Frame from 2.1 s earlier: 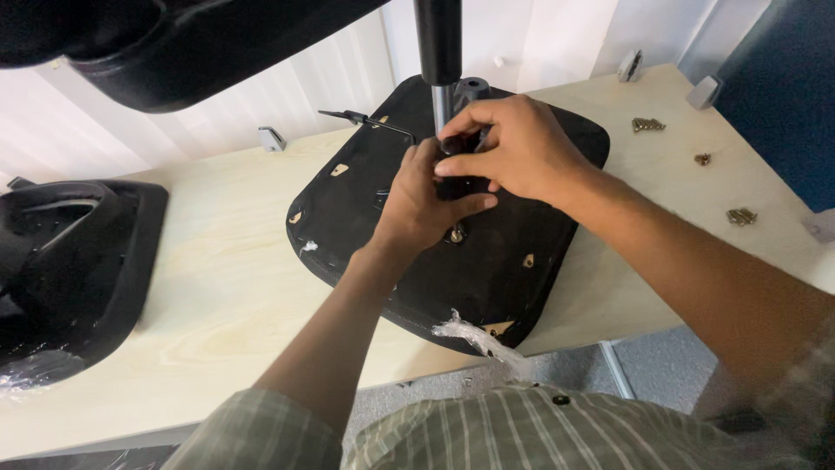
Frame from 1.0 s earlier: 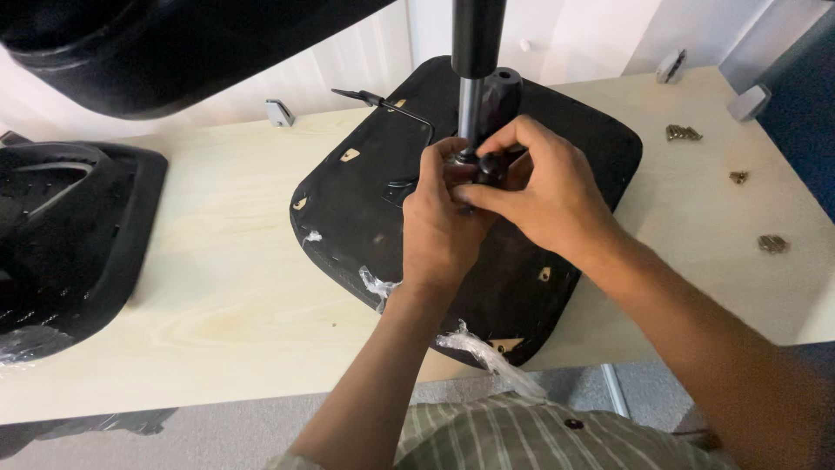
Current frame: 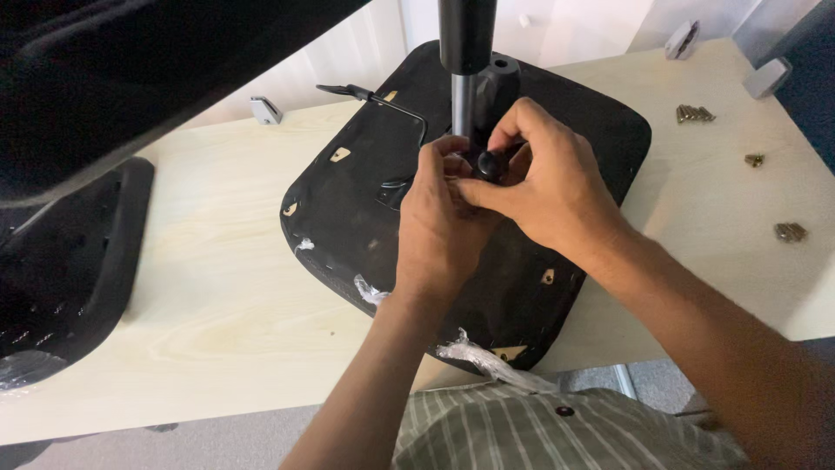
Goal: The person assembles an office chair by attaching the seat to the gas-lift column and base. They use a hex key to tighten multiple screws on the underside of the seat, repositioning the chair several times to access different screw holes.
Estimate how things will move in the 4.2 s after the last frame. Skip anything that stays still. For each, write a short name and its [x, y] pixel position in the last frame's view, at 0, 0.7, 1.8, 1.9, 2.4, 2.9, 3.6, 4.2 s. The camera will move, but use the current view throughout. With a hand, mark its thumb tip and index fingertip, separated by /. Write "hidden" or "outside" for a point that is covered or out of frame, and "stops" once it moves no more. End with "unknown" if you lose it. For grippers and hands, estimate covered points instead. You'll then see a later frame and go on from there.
black-handled screwdriver: [484, 176] [478, 178] [468, 178] [467, 180] [471, 174] [476, 173] [476, 183] [477, 185]
right hand: [462, 187]/[496, 146] [466, 207]/[460, 142] [468, 196]/[457, 146] [473, 199]/[452, 150] [479, 195]/[462, 141] [481, 192]/[465, 144] [477, 203]/[469, 158] [474, 207]/[476, 161]

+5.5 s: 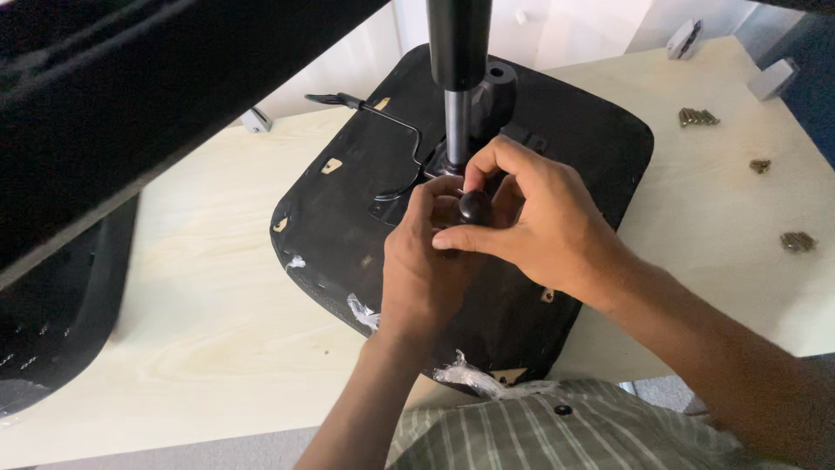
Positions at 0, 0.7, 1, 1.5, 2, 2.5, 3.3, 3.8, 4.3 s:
black-handled screwdriver: [472, 214] [468, 211] [452, 220] [451, 214] [456, 203] [462, 207] [458, 204] [465, 212] [474, 209]
left hand: [482, 234]/[456, 186] [467, 236]/[450, 194] [482, 248]/[447, 203] [473, 249]/[454, 195] [456, 238]/[450, 198] [468, 239]/[450, 195] [481, 240]/[456, 192] [477, 229]/[464, 182] [483, 225]/[487, 199]
right hand: [445, 242]/[473, 190] [455, 236]/[441, 180] [439, 242]/[442, 196] [450, 233]/[440, 188] [455, 223]/[441, 173] [448, 229]/[433, 181] [442, 220]/[448, 180] [437, 223]/[436, 159] [436, 200]/[485, 185]

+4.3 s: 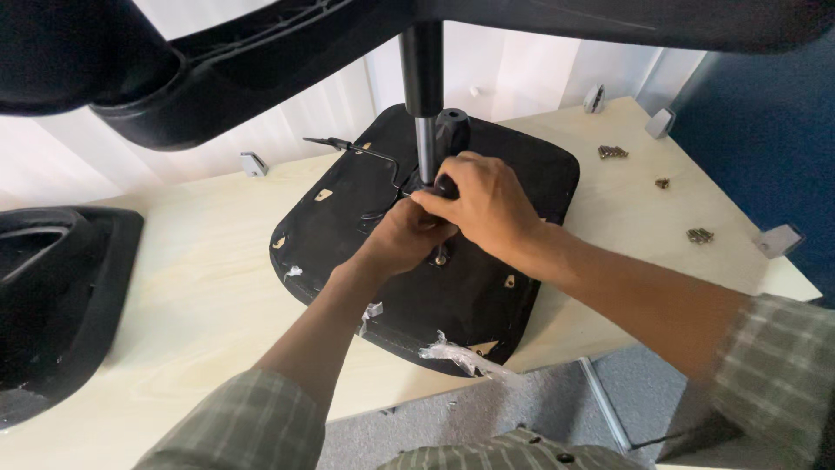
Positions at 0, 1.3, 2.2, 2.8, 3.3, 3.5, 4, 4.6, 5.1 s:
black office chair (seat with gas lift and base): [427, 225] [427, 225] [427, 225] [427, 225] [434, 220] [429, 214] [419, 222] [431, 232] [446, 233]
black-handled screwdriver: [444, 206] [440, 213] [439, 220] [482, 199] [574, 366] [564, 409] [582, 349] [600, 179] [607, 257]
left hand: [453, 224]/[454, 204] [443, 243]/[442, 225] [442, 253]/[448, 248] [401, 262]/[395, 229] [335, 248]/[292, 236] [332, 242]/[292, 236] [336, 274]/[281, 278] [430, 332]/[389, 372] [399, 197]/[268, 189]
right hand: [414, 194]/[448, 183] [416, 218]/[452, 181] [414, 198]/[423, 199] [486, 144]/[490, 166] [506, 319]/[541, 332] [482, 338]/[516, 331] [520, 318]/[527, 300] [566, 201]/[594, 187] [566, 257]/[588, 239]

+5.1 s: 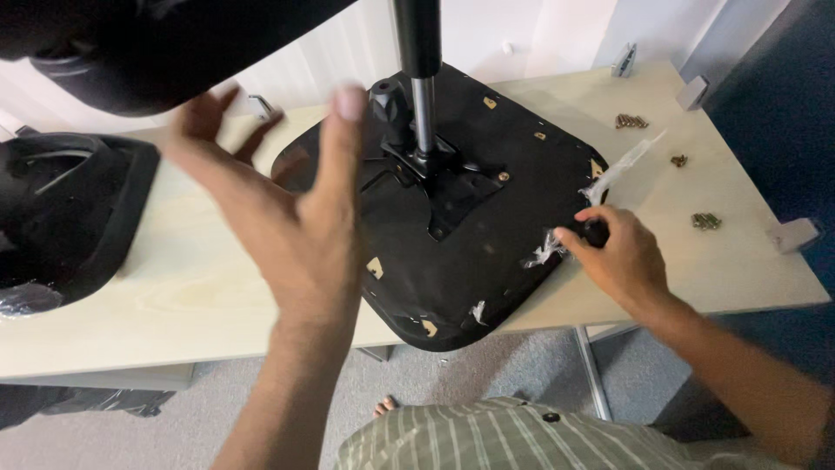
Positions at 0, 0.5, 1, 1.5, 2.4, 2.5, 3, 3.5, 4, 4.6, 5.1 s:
black office chair (seat with gas lift and base): [437, 196] [429, 187] [440, 205] [438, 192] [406, 186] stops
black-handled screwdriver: [600, 240] [584, 260] [592, 281] [586, 344] [674, 244] [717, 236] [713, 160] [673, 173] [671, 180] [652, 184] [565, 264]
left hand: [347, 151]/[214, 125] [134, 54]/[122, 19] [324, 142]/[318, 134] [324, 200]/[275, 163] [308, 220]/[282, 214] [362, 221]/[351, 203] [535, 310]/[472, 249] [536, 309]/[475, 248] [536, 308]/[475, 250] [542, 310]/[479, 246] [506, 287]/[485, 256]
right hand: [557, 235]/[584, 219] [527, 254]/[567, 238] [538, 265]/[591, 251] [527, 287]/[552, 301] [616, 213]/[627, 221] [655, 200]/[663, 200] [698, 174]/[699, 167] [657, 180]/[658, 168] [649, 188]/[657, 180] [601, 172]/[611, 170] [494, 258]/[500, 262]

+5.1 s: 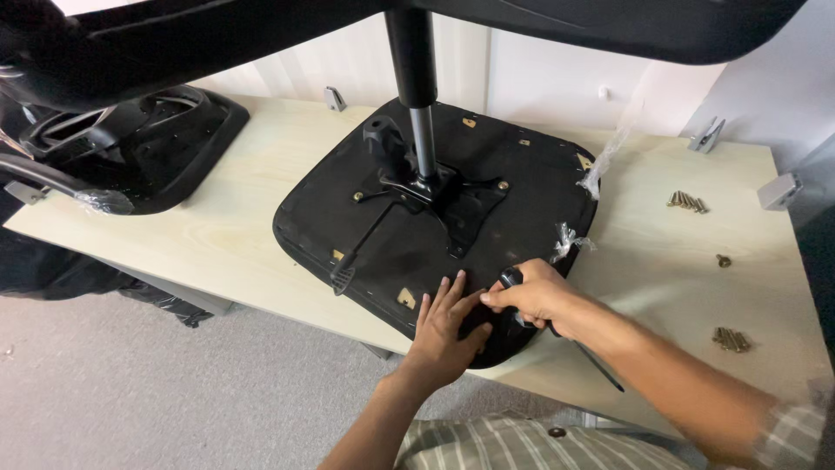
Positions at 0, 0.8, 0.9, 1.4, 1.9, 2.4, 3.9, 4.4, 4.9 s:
black-handled screwdriver: [556, 324] [552, 324] [548, 324] [556, 324] [559, 322] [521, 278] [513, 255] [462, 178] [453, 188]
left hand: [488, 328]/[480, 291] [478, 324]/[478, 295] [480, 327]/[484, 320] [484, 349]/[470, 285] [462, 296]/[468, 275] [455, 281]/[452, 265] [458, 251]/[451, 249] stops
right hand: [484, 296]/[491, 302] [482, 296]/[489, 301] [480, 294]/[491, 298] [491, 297]/[500, 297] [492, 294]/[502, 299] [470, 243]/[474, 247] [479, 205]/[486, 217] [449, 152]/[456, 141] [446, 163]/[451, 152]

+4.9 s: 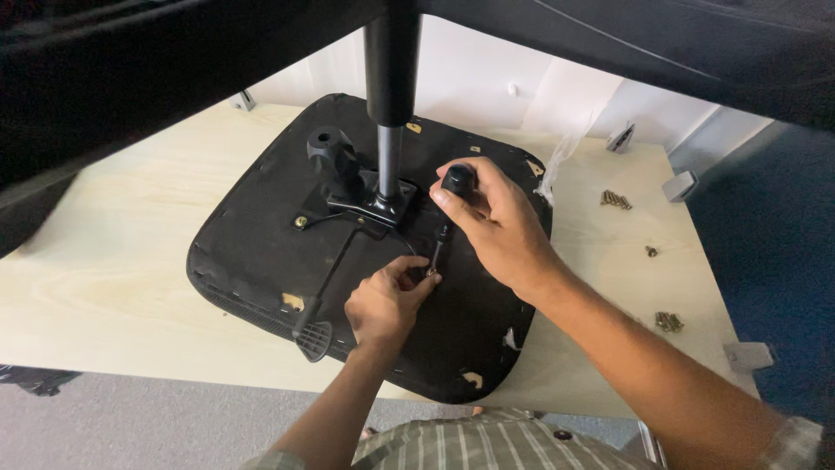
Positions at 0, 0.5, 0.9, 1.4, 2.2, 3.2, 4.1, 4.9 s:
black-handled screwdriver: [447, 219] [445, 224] [440, 221] [442, 221] [442, 215] [432, 209] [430, 217] [436, 225]
left hand: [440, 280]/[423, 269] [449, 278]/[426, 272] [438, 267]/[428, 263] [444, 268]/[429, 267] [445, 262]/[440, 260] [440, 263]/[430, 258] [441, 267]/[435, 261] [465, 239]/[440, 217]
right hand: [440, 193]/[440, 178] [409, 226]/[459, 196] [429, 225]/[420, 187] [408, 231]/[456, 195] [402, 217]/[439, 191] [430, 214]/[434, 153] [437, 217]/[424, 167] [438, 225]/[434, 187]

